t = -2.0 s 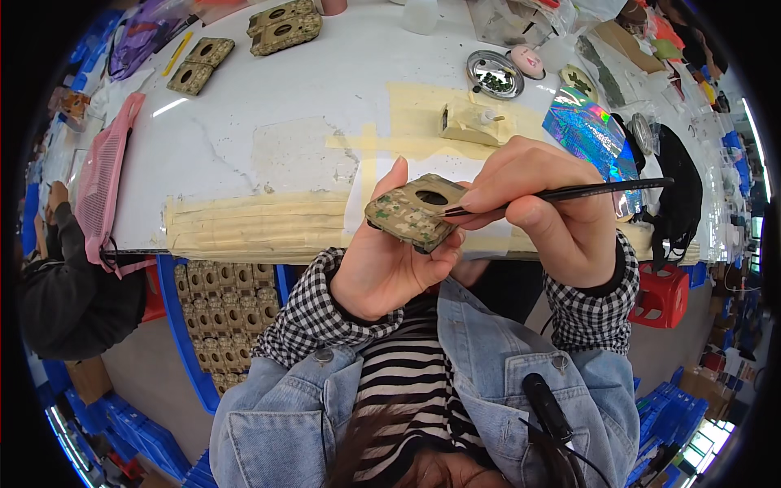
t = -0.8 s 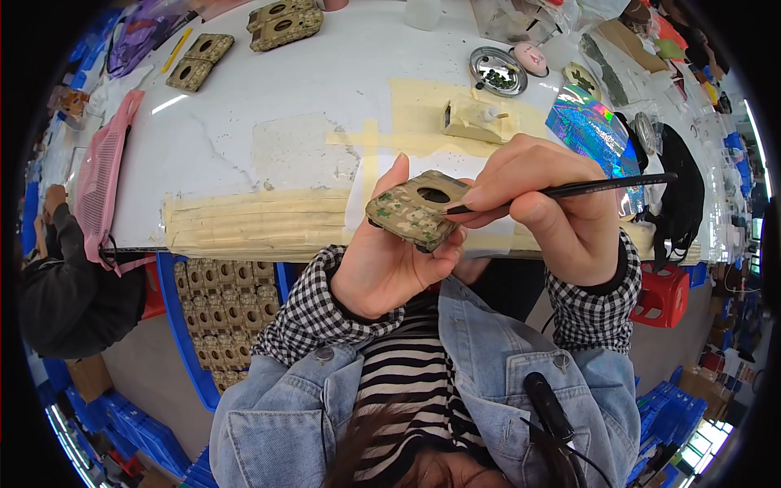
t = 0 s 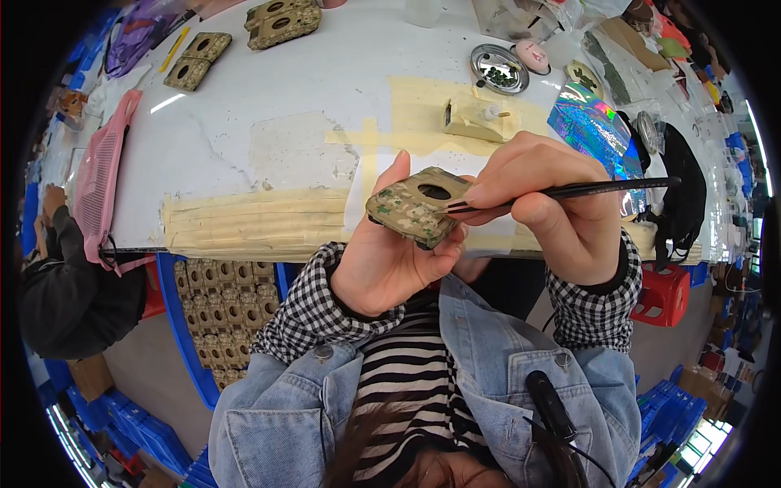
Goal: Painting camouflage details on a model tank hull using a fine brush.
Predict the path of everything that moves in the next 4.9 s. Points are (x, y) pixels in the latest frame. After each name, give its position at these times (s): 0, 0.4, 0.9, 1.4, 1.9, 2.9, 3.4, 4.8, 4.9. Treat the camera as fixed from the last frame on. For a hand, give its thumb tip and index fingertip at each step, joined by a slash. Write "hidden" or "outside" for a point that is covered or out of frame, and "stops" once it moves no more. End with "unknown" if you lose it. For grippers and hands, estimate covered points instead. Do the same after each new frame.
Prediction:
black tweezers: (564, 192) (560, 187) (563, 205) (562, 208) (560, 210) (562, 210) (563, 215) (555, 243) (554, 243)
right hand: (500, 211)/(486, 199) (499, 207)/(481, 198) (492, 223)/(482, 203) (494, 229)/(480, 204) (490, 227)/(479, 206) (494, 230)/(482, 205) (488, 237)/(482, 209) (484, 265)/(475, 220) (485, 265)/(476, 219)

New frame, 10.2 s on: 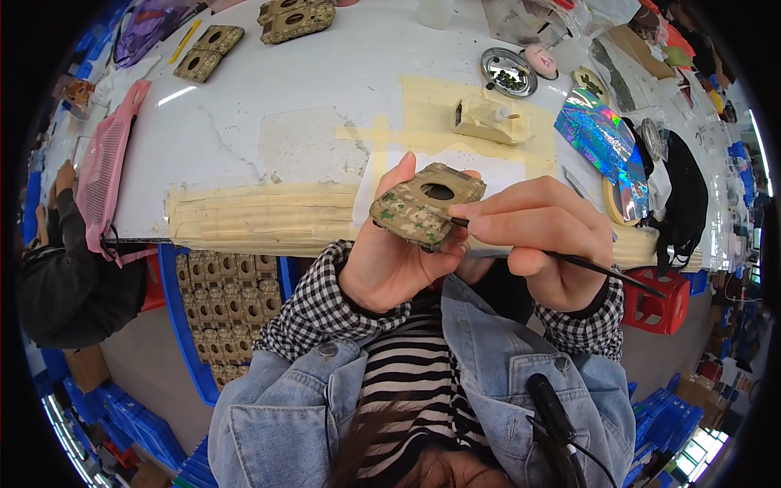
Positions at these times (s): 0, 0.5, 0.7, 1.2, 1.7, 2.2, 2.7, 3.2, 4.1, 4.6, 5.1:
camouflage model tank hull: (427, 205) (413, 203) (403, 196) (420, 199) (441, 209) (433, 212) (441, 216) (448, 224) stops
black tweezers: (559, 256) (593, 212) (590, 209) (540, 238) (536, 240) (545, 245) (566, 266) (588, 283) (580, 287) stops
left hand: (398, 157)/(472, 175) (364, 147)/(453, 148) (340, 152)/(388, 106) (387, 183)/(383, 104) (444, 236)/(410, 112) (377, 185)/(418, 124) (384, 174)/(472, 189) (395, 178)/(478, 196) (391, 180)/(483, 194) (396, 176)/(479, 197) (396, 176)/(478, 195)
right hand: (486, 271)/(481, 227) (600, 220)/(542, 193) (621, 225)/(560, 179) (497, 245)/(505, 222) (488, 244)/(500, 222) (517, 252)/(512, 217) (537, 265)/(546, 194) (540, 274)/(529, 245) (523, 278)/(520, 249) stops

